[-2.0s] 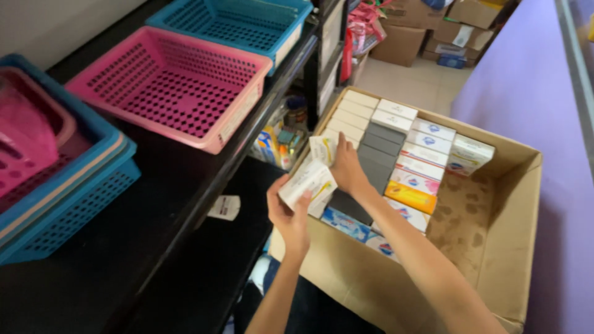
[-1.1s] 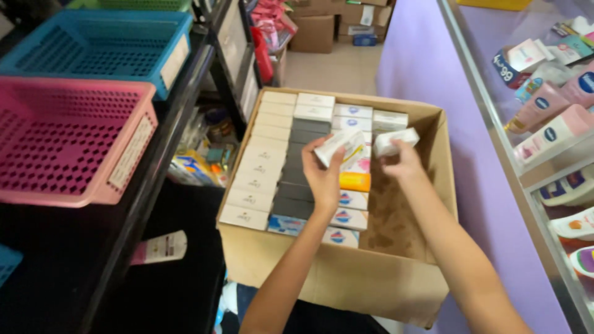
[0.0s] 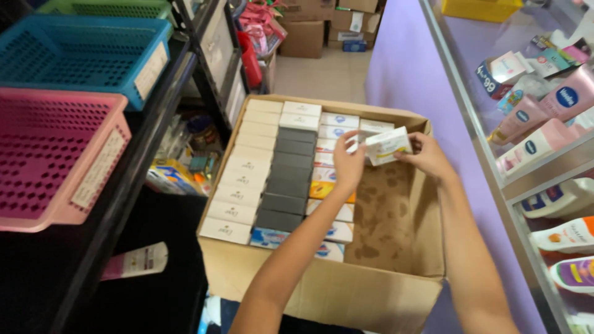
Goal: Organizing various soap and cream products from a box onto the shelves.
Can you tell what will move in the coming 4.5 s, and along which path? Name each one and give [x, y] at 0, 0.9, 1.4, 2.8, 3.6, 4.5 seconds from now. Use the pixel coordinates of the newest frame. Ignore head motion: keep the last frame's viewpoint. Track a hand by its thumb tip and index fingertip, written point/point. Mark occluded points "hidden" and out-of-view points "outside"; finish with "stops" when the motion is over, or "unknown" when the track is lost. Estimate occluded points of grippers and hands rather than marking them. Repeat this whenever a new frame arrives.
white soap box with yellow swoosh: [388, 146] [379, 140] [369, 141] stops
left hand: [366, 145]/[359, 132] [383, 141]/[377, 141] [369, 163]/[361, 146] unknown
right hand: [394, 155]/[396, 140] [381, 154]/[391, 160] [392, 165]/[408, 148] unknown

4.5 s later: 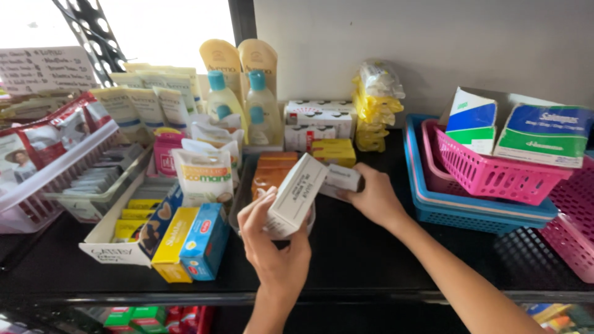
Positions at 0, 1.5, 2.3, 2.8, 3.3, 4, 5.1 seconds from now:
white soap box with printed text: [296, 195] outside outside outside outside outside outside
white soap box with dark lettering: [340, 180] outside outside hidden hidden hidden hidden
left hand: [300, 208]/[267, 197] outside outside outside outside outside outside
right hand: [338, 194]/[350, 178] outside outside outside outside outside outside

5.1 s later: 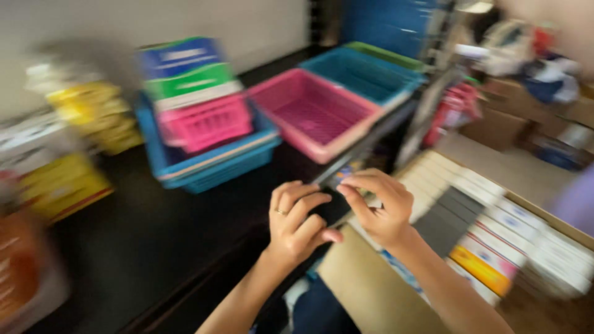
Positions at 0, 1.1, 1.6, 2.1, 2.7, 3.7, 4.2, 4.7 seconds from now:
yellow Dr. Kaufmann soap box: [56, 178] [56, 178] [59, 186] [24, 194] [95, 215] [450, 199] [518, 223] [512, 223]
yellow Dr. Kaufmann soap box stack: [67, 193] [67, 193] [73, 204] [40, 211] [121, 245] [455, 224] [519, 245] [517, 252]
left hand: [348, 237]/[318, 224] outside outside [10, 242]/outside [113, 272]/[30, 237] [453, 236]/[438, 184] [516, 244]/[505, 216] [501, 221]/[496, 215]
right hand: [343, 183]/[350, 179] [66, 210]/[55, 190] [80, 216]/[80, 172] [28, 175]/[13, 186] [85, 200]/[73, 208] [455, 236]/[471, 191] [534, 250]/[552, 226] [512, 257]/[537, 240]

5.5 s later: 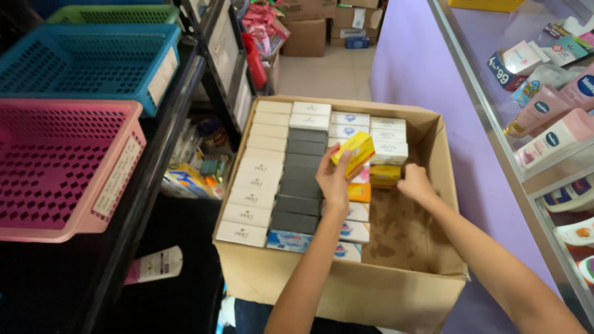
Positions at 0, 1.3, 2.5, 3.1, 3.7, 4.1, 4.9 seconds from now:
yellow Dr. Kaufmann soap box: [354, 152] [385, 161] [390, 161] stops
left hand: [346, 154]/[341, 145] [376, 171]/[374, 159] [384, 160]/[381, 150] [122, 322]/[103, 319] unknown
right hand: [400, 180]/[402, 173] [396, 171]/[402, 155] [417, 160]/[422, 154] [246, 230]/[234, 225] outside unknown

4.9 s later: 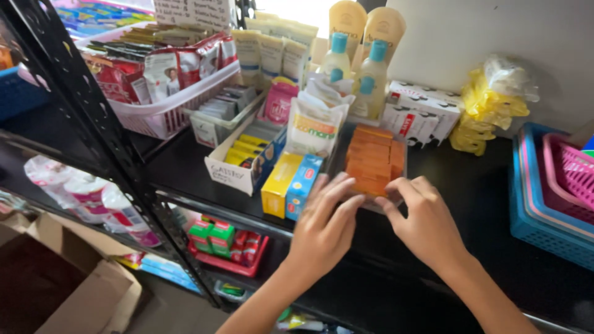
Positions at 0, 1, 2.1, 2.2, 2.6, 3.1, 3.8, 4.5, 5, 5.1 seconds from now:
yellow and white SkinWhite soap box: [281, 184] [302, 204] outside outside outside outside hidden hidden hidden hidden
blue soap box with red logo: [304, 186] [337, 195] outside outside outside outside outside hidden hidden hidden
left hand: [353, 211]/[359, 194] [334, 233]/[293, 238] outside outside outside outside outside outside outside outside
right hand: [381, 201]/[392, 192] [298, 249]/[325, 181] outside outside outside unknown

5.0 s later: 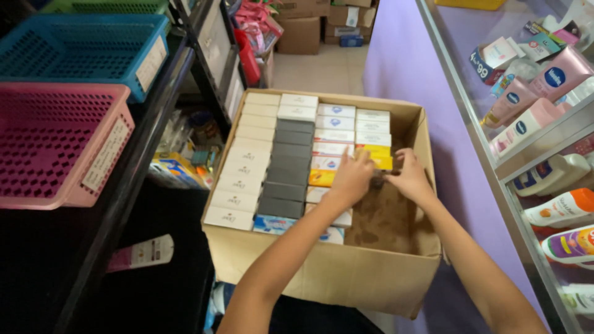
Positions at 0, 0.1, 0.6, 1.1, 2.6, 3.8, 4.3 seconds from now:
yellow and white SkinWhite soap box: [381, 163] [380, 164] [390, 188] [390, 188] hidden hidden hidden
left hand: [364, 174]/[368, 167] [374, 183]/[376, 171] [361, 181]/[360, 164] [295, 190]/[282, 197] unknown
right hand: [387, 175]/[397, 154] [389, 180]/[405, 152] [403, 175]/[409, 159] [327, 189]/[327, 173] unknown

